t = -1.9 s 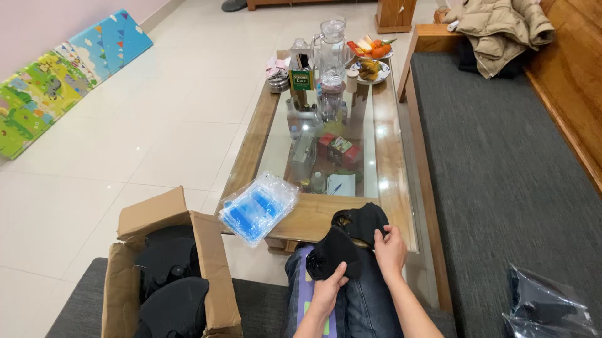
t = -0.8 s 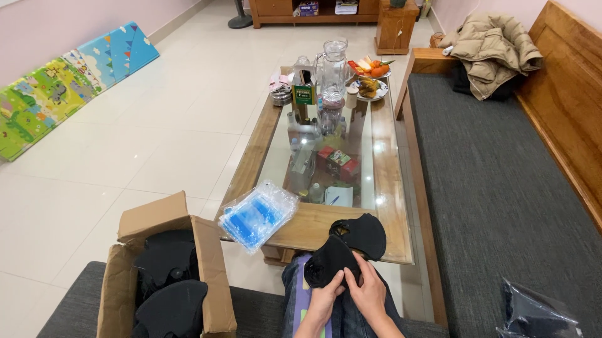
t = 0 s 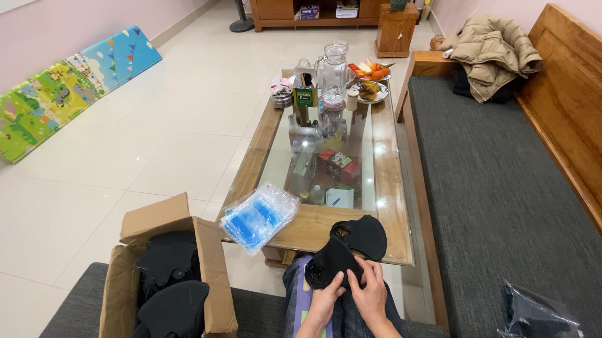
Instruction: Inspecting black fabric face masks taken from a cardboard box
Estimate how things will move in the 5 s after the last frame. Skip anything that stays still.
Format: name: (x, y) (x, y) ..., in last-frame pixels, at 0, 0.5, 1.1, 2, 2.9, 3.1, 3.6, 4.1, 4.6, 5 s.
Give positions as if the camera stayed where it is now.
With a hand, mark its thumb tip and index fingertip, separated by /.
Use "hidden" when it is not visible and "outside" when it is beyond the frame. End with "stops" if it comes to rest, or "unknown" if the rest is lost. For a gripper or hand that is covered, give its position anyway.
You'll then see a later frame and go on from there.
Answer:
black face mask: hidden (334, 260) (335, 258) (360, 232) stops
right hand: (350, 270)/(355, 257) (352, 271)/(355, 270) (357, 269)/(358, 264) (374, 242)/(375, 243) (375, 247)/(378, 242) (350, 268)/(354, 257) (351, 272)/(355, 253) (353, 272)/(357, 256) (352, 273)/(353, 268) (358, 263)/(357, 260)

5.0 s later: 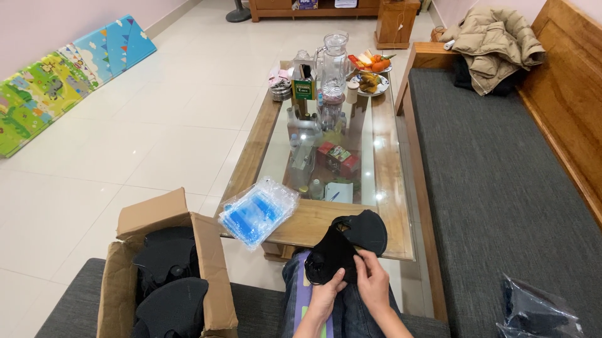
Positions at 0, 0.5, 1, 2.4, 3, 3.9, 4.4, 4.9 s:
black face mask: (334, 252) (358, 228) (361, 227) (363, 230) (363, 230) (363, 230) (363, 230) hidden
black face mask: hidden hidden hidden hidden hidden (336, 256) (336, 254) (361, 228)
right hand: (356, 258)/(356, 255) (374, 235)/(375, 239) (377, 236)/(378, 235) (352, 269)/(356, 250) (351, 269)/(358, 250) (358, 269)/(357, 263) (357, 264)/(356, 261) (377, 239)/(379, 240)

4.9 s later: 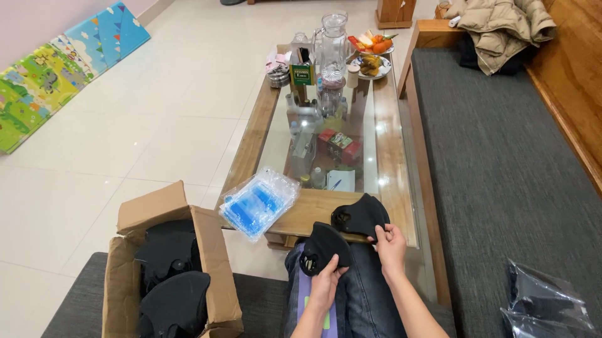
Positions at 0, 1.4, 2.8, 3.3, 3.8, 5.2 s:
black face mask: hidden hidden (335, 248) (336, 247) (336, 246) (362, 219)
left hand: (337, 256)/(336, 248) (344, 259)/(339, 248) (345, 261)/(341, 251) (348, 261)/(343, 253) (347, 261)/(342, 254) (342, 259)/(341, 253)
right hand: (378, 226)/(381, 228) (349, 257)/(354, 239) (353, 259)/(356, 252) (359, 256)/(360, 252) (359, 254)/(357, 248) (353, 245)/(357, 234)

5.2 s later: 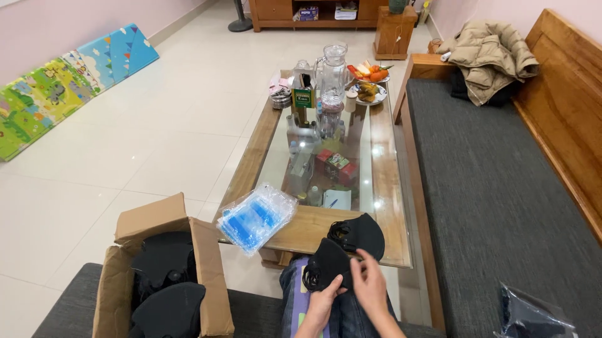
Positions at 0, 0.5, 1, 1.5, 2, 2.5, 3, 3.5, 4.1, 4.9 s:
black face mask: hidden hidden hidden (336, 265) (336, 263) (361, 234) stops
right hand: (353, 262)/(356, 251) (349, 275)/(355, 257) (351, 276)/(356, 260) (351, 277)/(353, 272) (352, 278)/(352, 271) (374, 246)/(375, 250) (374, 249)/(381, 242) (370, 249)/(377, 239) (348, 277)/(353, 260) (350, 279)/(351, 273)

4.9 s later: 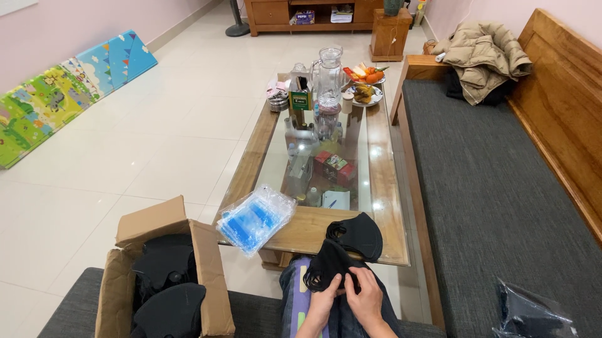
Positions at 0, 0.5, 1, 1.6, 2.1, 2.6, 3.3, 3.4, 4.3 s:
black face mask: (333, 263) (333, 260) (354, 233) (360, 231) stops
black face mask: hidden hidden hidden hidden hidden hidden hidden (332, 263) (342, 239)
right hand: (348, 275)/(348, 270) (354, 269)/(352, 265) (370, 240)/(372, 244) (376, 243)/(378, 245) (374, 243)/(384, 239) (349, 273)/(352, 258) (350, 274)/(352, 258) (350, 274)/(352, 265) (364, 245)/(365, 243)

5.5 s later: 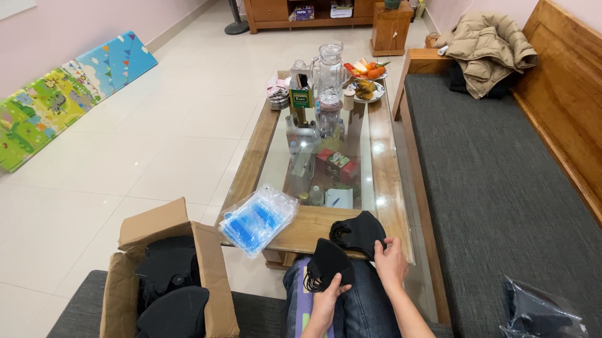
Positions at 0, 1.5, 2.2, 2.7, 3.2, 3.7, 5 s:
black face mask: hidden (335, 261) (339, 248) (362, 233) stops
left hand: (339, 274)/(335, 263) (345, 276)/(340, 268) (343, 278)/(335, 265) (339, 276)/(336, 270) (342, 277)/(337, 267) (343, 275)/(337, 264) (347, 278)/(346, 275)
right hand: (378, 242)/(385, 244) (353, 275)/(353, 269) (359, 252)/(358, 248) (378, 244)/(381, 245) (362, 258)/(366, 252) (354, 275)/(353, 259) (355, 275)/(353, 269)

